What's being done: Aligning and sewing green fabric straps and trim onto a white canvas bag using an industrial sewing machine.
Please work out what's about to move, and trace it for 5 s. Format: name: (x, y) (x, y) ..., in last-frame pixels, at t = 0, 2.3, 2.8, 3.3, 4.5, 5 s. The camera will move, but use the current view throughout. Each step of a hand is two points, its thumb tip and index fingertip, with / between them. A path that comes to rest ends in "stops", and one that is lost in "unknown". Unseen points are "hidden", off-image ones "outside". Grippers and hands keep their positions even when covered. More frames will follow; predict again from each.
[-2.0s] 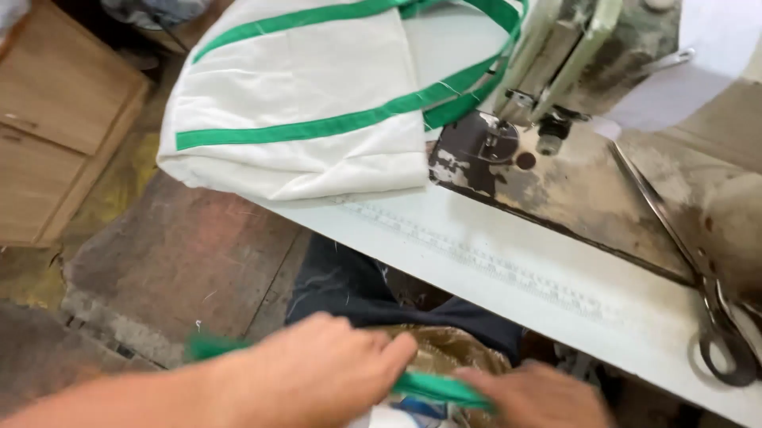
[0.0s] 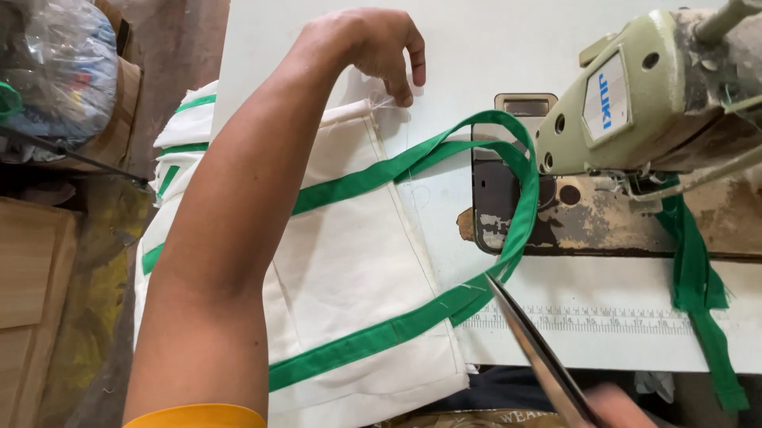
white canvas bag with green straps: (327, 267) (320, 281) (277, 282) (259, 298) (271, 281) (296, 310)
left hand: (406, 108)/(414, 87) (407, 293)/(412, 289) outside/(171, 409) (226, 423)/(248, 373) (359, 120)/(369, 131) (222, 169)/(218, 147)

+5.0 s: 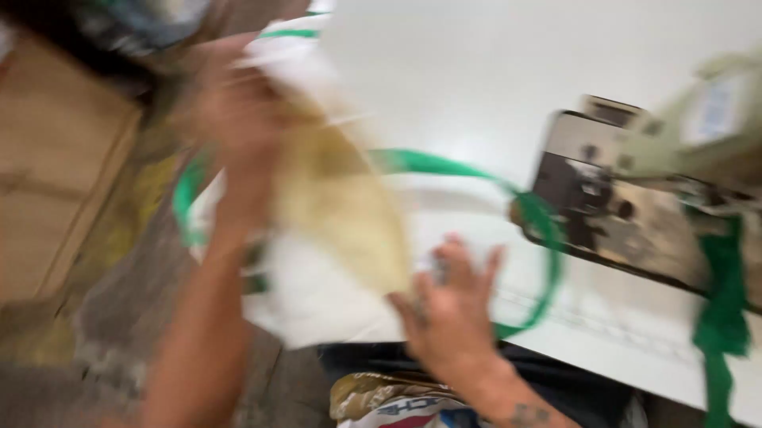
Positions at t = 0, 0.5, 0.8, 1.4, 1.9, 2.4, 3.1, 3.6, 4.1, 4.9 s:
white canvas bag with green straps: (310, 226) (336, 164) (334, 139) (347, 202) (368, 203) (361, 202) (372, 202) (404, 190) (378, 194) (386, 200)
left hand: (274, 73)/(275, 52) (377, 5)/(368, 13) (451, 70)/(443, 12) (389, 213)/(473, 168) (424, 257)/(522, 154) (422, 281)/(506, 165) (431, 282)/(511, 174) (426, 299)/(506, 189) (425, 299)/(513, 200) (428, 316)/(519, 210)
right hand: (407, 293)/(424, 285) (426, 312)/(462, 270) (493, 344)/(527, 335) (586, 266)/(568, 234) (578, 257)/(620, 216) (604, 338)/(606, 271) (634, 309)/(674, 286) (700, 325)/(688, 279) (641, 289)/(652, 305) (629, 338)/(641, 278)

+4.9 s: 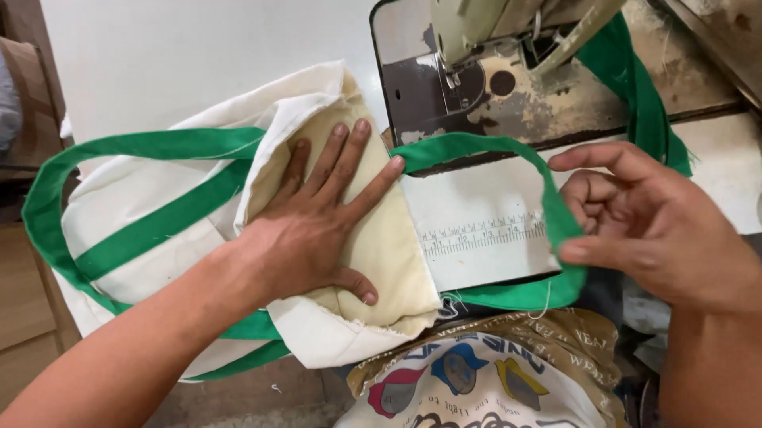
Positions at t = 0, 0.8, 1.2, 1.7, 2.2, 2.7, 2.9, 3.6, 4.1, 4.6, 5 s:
white canvas bag with green straps: (250, 226) (253, 214) (276, 214) (308, 208) (286, 218) (285, 218) (273, 222) (244, 204) (237, 234) (225, 228) (223, 230)
left hand: (377, 303)/(401, 159) (409, 214)/(392, 104) (392, 111)/(396, 34) (400, 58)/(438, 1) (335, 56)/outside (350, 73)/(412, 10) (320, 63)/(333, 89) (344, 251)/(362, 216) (317, 114)/(394, 117) (292, 119)/(280, 135) (281, 134)/(283, 136)
right hand: (568, 243)/(558, 170) (532, 195)/(551, 158) (410, 244)/(421, 137) (437, 217)/(481, 122) (420, 241)/(483, 171) (423, 258)/(460, 220) (421, 274)/(426, 246) (386, 272)/(373, 200) (384, 273)/(368, 199) (338, 306)/(323, 253) (345, 306)/(317, 265)

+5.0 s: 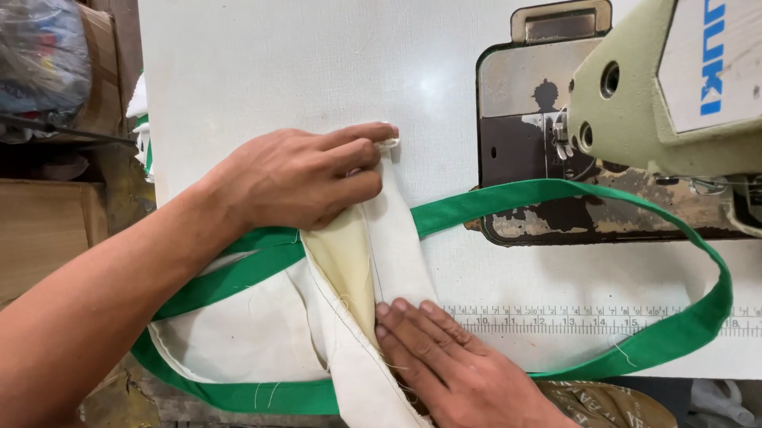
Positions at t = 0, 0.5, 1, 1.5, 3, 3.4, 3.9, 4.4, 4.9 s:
white canvas bag with green straps: (292, 279) (320, 294) (313, 281) (297, 292) (282, 300) (282, 298) (270, 303) (274, 317) (350, 274)
left hand: (361, 180)/(362, 183) (439, 142)/(438, 162) (424, 180)/(394, 173) (438, 228)/(409, 161) (387, 170)/(371, 186) (373, 181)/(372, 186) (409, 276)/(353, 202) (388, 274)/(355, 200) (441, 206)/(434, 126)
right hand: (407, 383)/(381, 330) (498, 336)/(499, 317) (472, 347)/(448, 307) (482, 336)/(481, 303) (434, 349)/(424, 334) (432, 348)/(416, 330) (422, 347)/(422, 356) (399, 310)/(376, 244) (479, 288)/(485, 217)

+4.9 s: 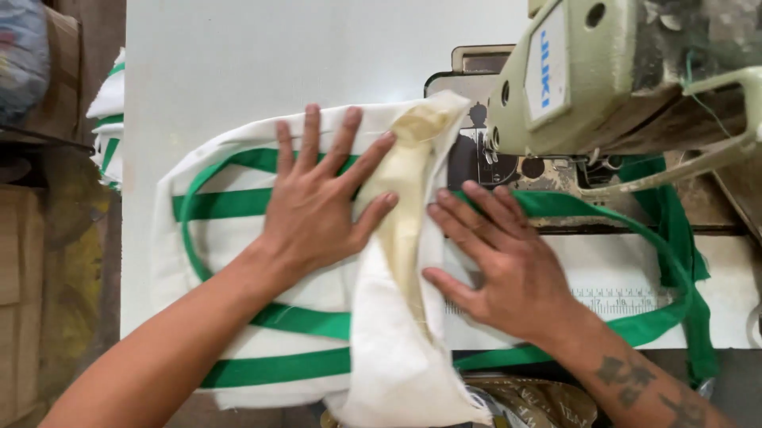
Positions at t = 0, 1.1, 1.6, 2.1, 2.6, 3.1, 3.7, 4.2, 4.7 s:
white canvas bag with green straps: (310, 256) (319, 254) (308, 255) (313, 254) (320, 261) (329, 247) (331, 245) (346, 236) (354, 241)
left hand: (392, 200)/(388, 131) (402, 187)/(409, 160) (435, 231)/(418, 186) (441, 240)/(412, 203) (451, 247)/(423, 189) (467, 227)/(442, 162) (468, 234)/(457, 144) (489, 218)/(477, 134) (499, 223)/(476, 145)
right hand: (423, 273)/(428, 208) (443, 274)/(450, 209) (449, 282)/(481, 229) (469, 336)/(459, 328) (447, 283)/(454, 208) (468, 261)/(475, 188) (468, 262)/(473, 190) (487, 251)/(490, 175) (498, 257)/(499, 182)

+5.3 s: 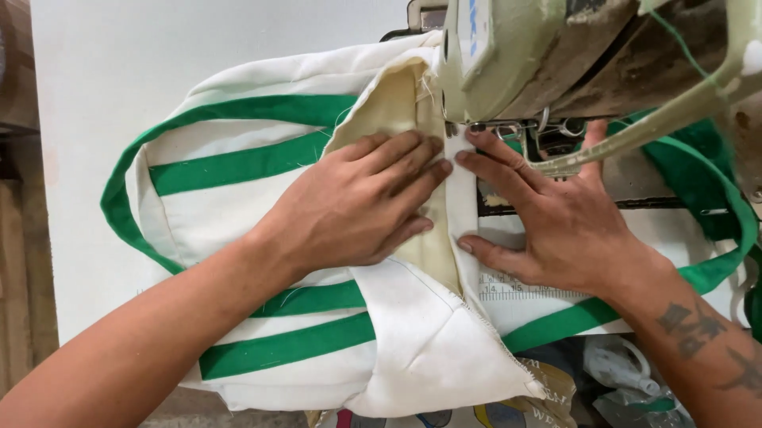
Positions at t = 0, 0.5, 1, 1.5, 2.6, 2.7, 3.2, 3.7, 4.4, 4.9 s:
green zipper strip: (708, 196) (708, 196) (708, 196) (708, 196) outside (634, 386) (578, 314) (579, 363) (440, 319) (447, 273)
left hand: (436, 222)/(449, 160) (436, 217)/(446, 166) (435, 219)/(446, 166) (325, 409)/(382, 378) outside outside outside outside/(583, 343) (422, 229)/(375, 230) (424, 171)/(420, 165)
right hand: (464, 244)/(462, 149) (483, 219)/(462, 155) (489, 205)/(449, 178) outside outside/(726, 407) outside/(669, 391) outside/(747, 412) (641, 408)/(604, 400) (441, 298)/(444, 297) (478, 211)/(426, 199)

